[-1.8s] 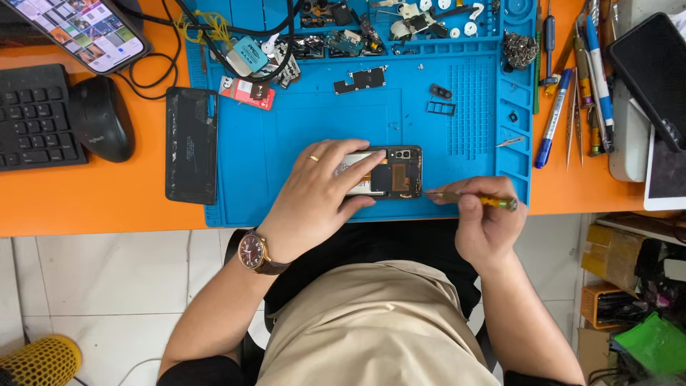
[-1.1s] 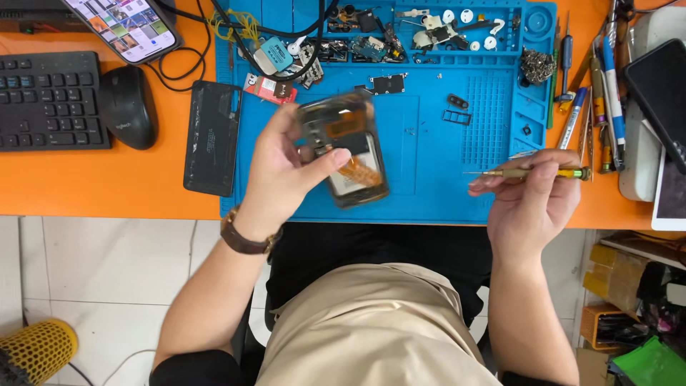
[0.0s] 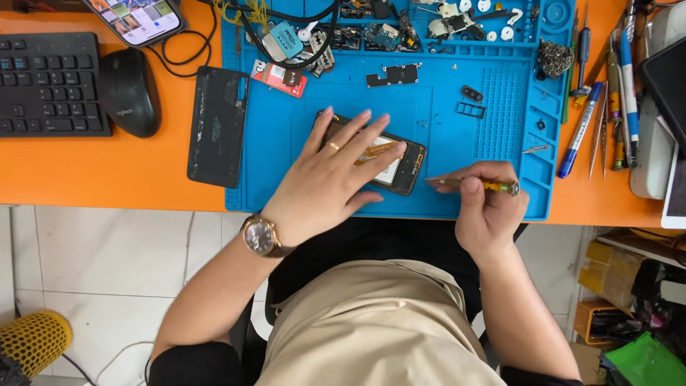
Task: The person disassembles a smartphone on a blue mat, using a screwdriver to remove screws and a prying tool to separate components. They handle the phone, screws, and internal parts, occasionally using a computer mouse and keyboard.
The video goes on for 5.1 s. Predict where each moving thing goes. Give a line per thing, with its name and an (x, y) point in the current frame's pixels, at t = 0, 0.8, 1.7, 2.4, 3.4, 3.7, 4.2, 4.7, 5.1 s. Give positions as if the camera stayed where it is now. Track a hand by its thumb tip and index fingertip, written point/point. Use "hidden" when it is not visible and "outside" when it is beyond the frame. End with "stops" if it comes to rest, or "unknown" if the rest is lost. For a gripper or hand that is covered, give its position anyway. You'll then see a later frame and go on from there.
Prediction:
yellow precision screwdriver: (482, 186) (456, 178) (456, 138) (548, 126) (457, 184) (456, 184) (454, 192) (450, 200) (433, 192)
thin metal screwdriver bit: (432, 180) hidden hidden (485, 124) (408, 205) (408, 204) (402, 202) hidden hidden
left hand: (383, 194)/(405, 146) (409, 202)/(401, 148) (409, 205)/(405, 161) (400, 203)/(396, 157) (400, 211)/(399, 201) (402, 214)/(397, 210) (398, 208)/(395, 205) (400, 198)/(398, 167) (401, 197)/(404, 168)
right hand: (470, 178)/(463, 175) (437, 181)/(433, 171) (432, 160)/(426, 153) (512, 127)/(523, 120) (465, 183)/(450, 182) (459, 186)/(448, 181) (449, 191)/(445, 185) (429, 193)/(438, 191) (418, 190)/(419, 178)

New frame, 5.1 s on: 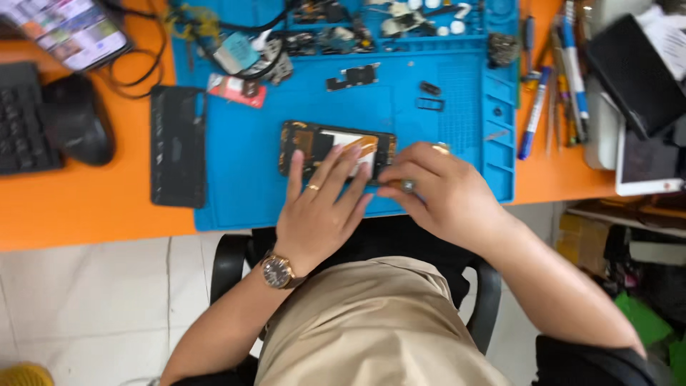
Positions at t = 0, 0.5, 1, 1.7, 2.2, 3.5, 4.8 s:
yellow precision screwdriver: (399, 186) (397, 151) (399, 163) (419, 180) (483, 127) (426, 178) (439, 173)
thin metal screwdriver bit: hidden hidden hidden hidden (436, 128) (374, 198) (399, 179)
left hand: (371, 195)/(370, 165) (368, 197)/(368, 179) (361, 200)/(368, 168) (374, 193)/(375, 170) (385, 205)/(390, 175) (368, 200)/(364, 197) (374, 195)/(368, 164)
right hand: (384, 185)/(384, 174) (389, 184)/(388, 193) (373, 182)/(367, 165) (405, 184)/(408, 176) (468, 123)/(476, 119) (418, 181)/(417, 175) (423, 171)/(430, 168)

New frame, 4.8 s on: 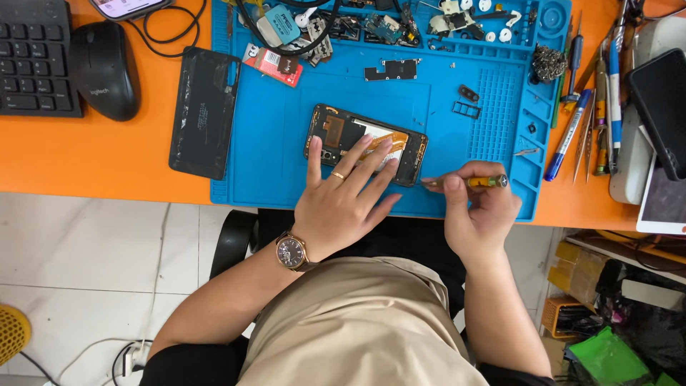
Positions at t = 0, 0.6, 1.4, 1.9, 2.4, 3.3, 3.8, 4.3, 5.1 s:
yellow precision screwdriver: (469, 182) (452, 193) hidden hidden hidden (500, 140) (493, 160) (426, 160) (420, 175)
thin metal screwdriver bit: (427, 182) (421, 187) hidden hidden hidden (410, 199) (441, 191) (426, 176) (400, 150)
left hand: (399, 195)/(399, 162) (398, 195)/(397, 165) (398, 196)/(393, 168) (397, 196)/(391, 167) (397, 195)/(393, 166) (401, 195)/(400, 176) (425, 186)/(428, 181) (420, 155)/(434, 142) (417, 156)/(412, 156)
right hand: (453, 178)/(460, 176) (430, 192)/(432, 186) (396, 206)/(453, 210) (432, 183)/(447, 200) (420, 190)/(450, 198) (499, 130)/(488, 135) (496, 166)/(508, 154) (436, 166)/(422, 149) (431, 181)/(415, 173)

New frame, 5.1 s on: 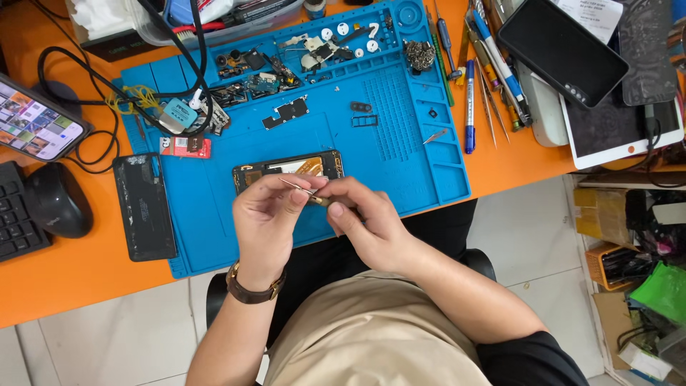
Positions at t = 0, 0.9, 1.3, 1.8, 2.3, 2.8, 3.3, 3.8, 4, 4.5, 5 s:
yellow precision screwdriver: (324, 200) (327, 208) (333, 208) (341, 212) (334, 212) (337, 213) (350, 211) (339, 214) (336, 215) (340, 220) (332, 219)
thin metal screwdriver bit: (295, 187) (299, 198) (301, 197) (315, 207) (312, 210) (294, 210) (308, 201) (297, 207) (301, 209) (298, 215) hidden
left hand: (308, 187)/(309, 186) (304, 201)/(306, 196) (296, 204)/(299, 199) (305, 216)/(310, 210) (307, 213)/(313, 205) (311, 213)/(311, 206) (321, 203)/(322, 202) (303, 203)/(303, 205) (302, 204)/(306, 206) (313, 217)/(315, 214) (322, 217)/(326, 217)
right hand: (335, 202)/(319, 199) (333, 211)/(316, 201) (340, 211)/(327, 198) (345, 215)/(339, 202) (339, 217)/(326, 203) (328, 222)/(320, 203) (342, 220)/(328, 201) (332, 214)/(320, 204) (336, 211)/(317, 208) (327, 225)/(329, 212) (343, 207)/(330, 224)

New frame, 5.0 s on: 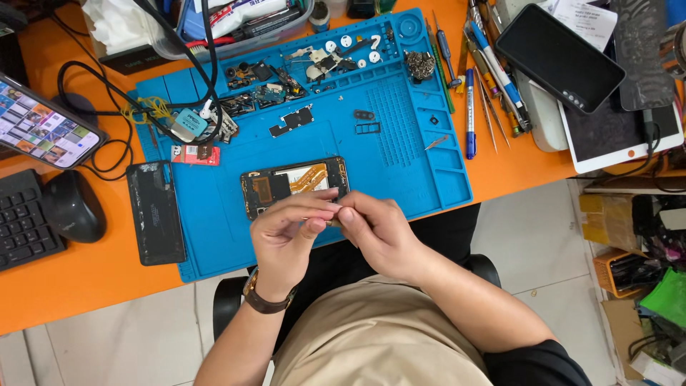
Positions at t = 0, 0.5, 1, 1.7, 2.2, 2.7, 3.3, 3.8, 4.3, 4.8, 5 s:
yellow precision screwdriver: (337, 221) (334, 227) (445, 122) (478, 128) (526, 128) (504, 131) (419, 174) (391, 140) (381, 135) (306, 101) (308, 94)
thin metal screwdriver bit: hidden hidden hidden (461, 116) hidden hidden (383, 150) (350, 151) (338, 143) hidden hidden
blue and white craft knife: (501, 73) (501, 73) (501, 73) (501, 73) (513, 86) (494, 71) (481, 70) stops
left hand: (326, 218)/(330, 218) (321, 224)/(327, 227) (315, 214)/(297, 170) (259, 212)/(252, 191) (278, 225)/(277, 212) (323, 238)/(313, 213) (320, 237)/(314, 211) (321, 233)/(315, 210) (322, 229)/(318, 205) (320, 230)/(316, 208) (311, 223)/(301, 195)
right hand: (347, 209)/(334, 226) (344, 214)/(335, 237) (441, 131)/(435, 125) (467, 134)/(473, 131) (490, 137)/(526, 141) (480, 125)/(494, 139) (409, 173)/(412, 164) (374, 138)/(384, 134) (368, 132)/(376, 129) (290, 107)/(290, 98) (292, 99)/(289, 88)

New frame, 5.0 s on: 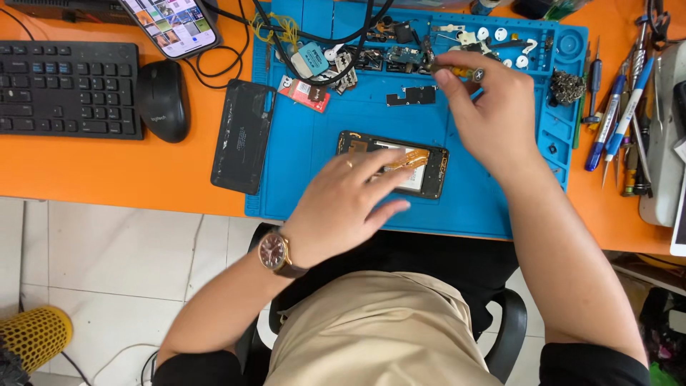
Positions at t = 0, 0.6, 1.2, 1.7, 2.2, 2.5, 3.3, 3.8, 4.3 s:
yellow precision screwdriver: (459, 72) (471, 68) (536, 98) (541, 173) (500, 169) (481, 172) (531, 184) (530, 193) (474, 198)
thin metal screwdriver bit: hidden hidden (476, 84) (472, 155) (451, 145) (472, 148) (527, 155) (526, 162) (442, 167)
small dark phone component: hidden (415, 60) (436, 101) (460, 151) (457, 143) (450, 153) (429, 86) (420, 57) hidden
left hand: (407, 203)/(409, 172) (413, 63)/(395, 66) (408, 65)/(394, 73) (460, 156)/(449, 146) (464, 148)/(465, 141) (465, 170)/(478, 149) (429, 185)/(426, 178) (416, 55)/(405, 56) (485, 196)/(482, 173)
right hand: (441, 71)/(439, 57) (455, 68)/(451, 52) (514, 92)/(504, 82) (528, 172)/(523, 160) (486, 166)/(487, 158) (473, 175)/(479, 156) (545, 182)/(524, 169) (543, 181)/(523, 176) (453, 190)/(477, 175)

